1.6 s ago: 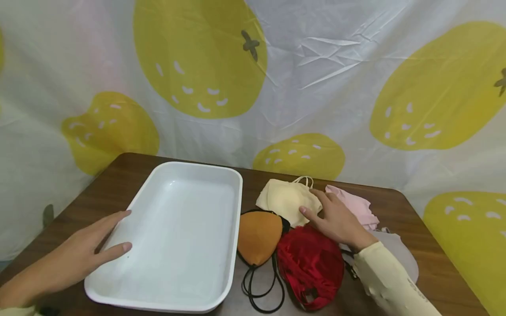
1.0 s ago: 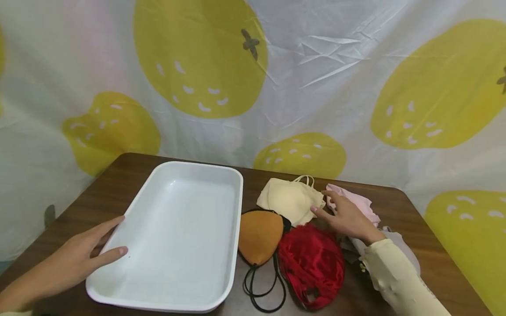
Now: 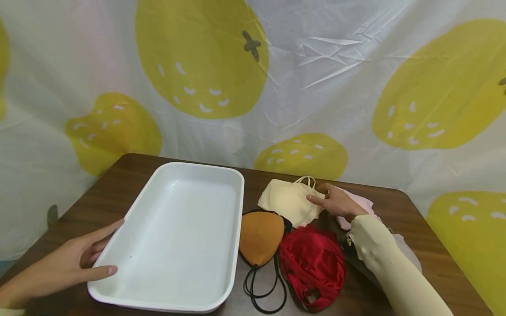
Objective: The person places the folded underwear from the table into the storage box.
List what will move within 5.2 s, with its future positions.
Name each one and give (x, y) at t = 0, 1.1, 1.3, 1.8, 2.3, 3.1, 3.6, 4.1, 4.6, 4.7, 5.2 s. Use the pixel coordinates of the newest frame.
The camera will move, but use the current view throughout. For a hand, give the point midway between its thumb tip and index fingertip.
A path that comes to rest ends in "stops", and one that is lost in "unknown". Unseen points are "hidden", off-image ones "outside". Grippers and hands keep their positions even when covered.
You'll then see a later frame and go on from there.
cream bra: (290, 201) (290, 201) (286, 200) (283, 200) (283, 201) (286, 181) (252, 174) (206, 192) (195, 202) (194, 203) (190, 210)
left hand: (131, 237) (127, 246) stops
right hand: (311, 190) (298, 189) (295, 186) (291, 189) (289, 187) (287, 166) (254, 159) (208, 176) (200, 187) (203, 188) (207, 190)

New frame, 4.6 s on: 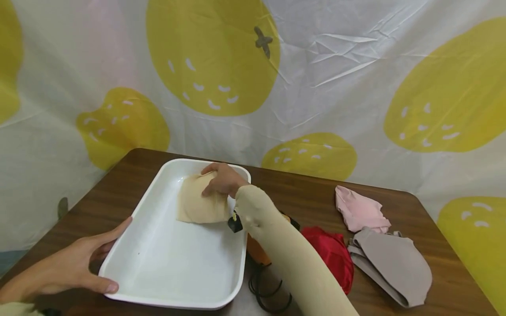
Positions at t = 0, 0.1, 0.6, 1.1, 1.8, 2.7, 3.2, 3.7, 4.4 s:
cream bra: (202, 199) (202, 200) (197, 207) stops
orange bra with black straps: (258, 249) (258, 249) (258, 249) (258, 249) (258, 249) (264, 232) (265, 230) (266, 226) (269, 215)
right hand: (208, 184) (210, 186) (215, 187) (219, 184) (252, 194) (265, 220) (267, 215) (268, 212) (272, 200)

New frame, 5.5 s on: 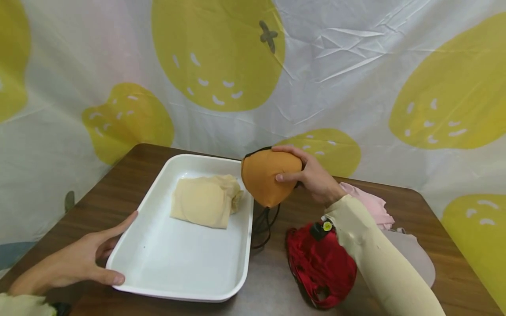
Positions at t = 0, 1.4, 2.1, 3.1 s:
orange bra with black straps: (270, 176) (233, 167) (216, 188) (205, 197)
right hand: (275, 163) (242, 154) (222, 175) (221, 187)

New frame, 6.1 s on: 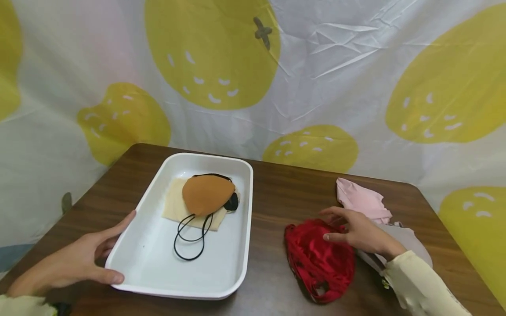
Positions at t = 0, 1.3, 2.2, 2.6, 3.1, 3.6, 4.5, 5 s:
red satin bra: (319, 258) (316, 260) (313, 255) (312, 250) (314, 254) (313, 249) (304, 223) (298, 206)
right hand: (319, 222) (314, 238) (313, 233) (318, 228) (319, 231) (318, 226) (309, 200) (304, 185)

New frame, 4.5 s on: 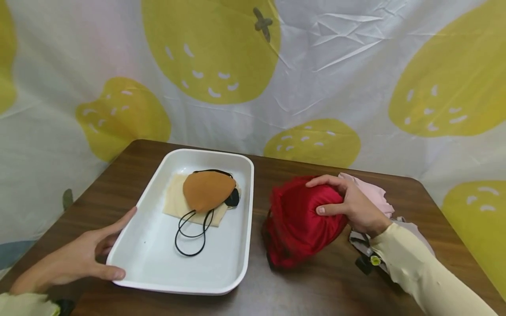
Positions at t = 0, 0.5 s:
red satin bra: (305, 219) (299, 202)
right hand: (310, 195) (305, 181)

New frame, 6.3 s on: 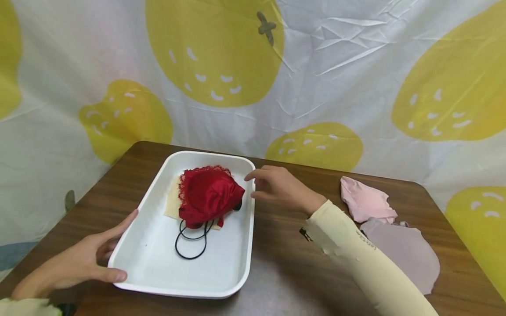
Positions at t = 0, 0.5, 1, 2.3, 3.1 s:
gray bra: (405, 253) (405, 253) (405, 253) (395, 258) (394, 262)
right hand: (252, 186) (301, 203) (349, 227) (402, 235) (390, 235)

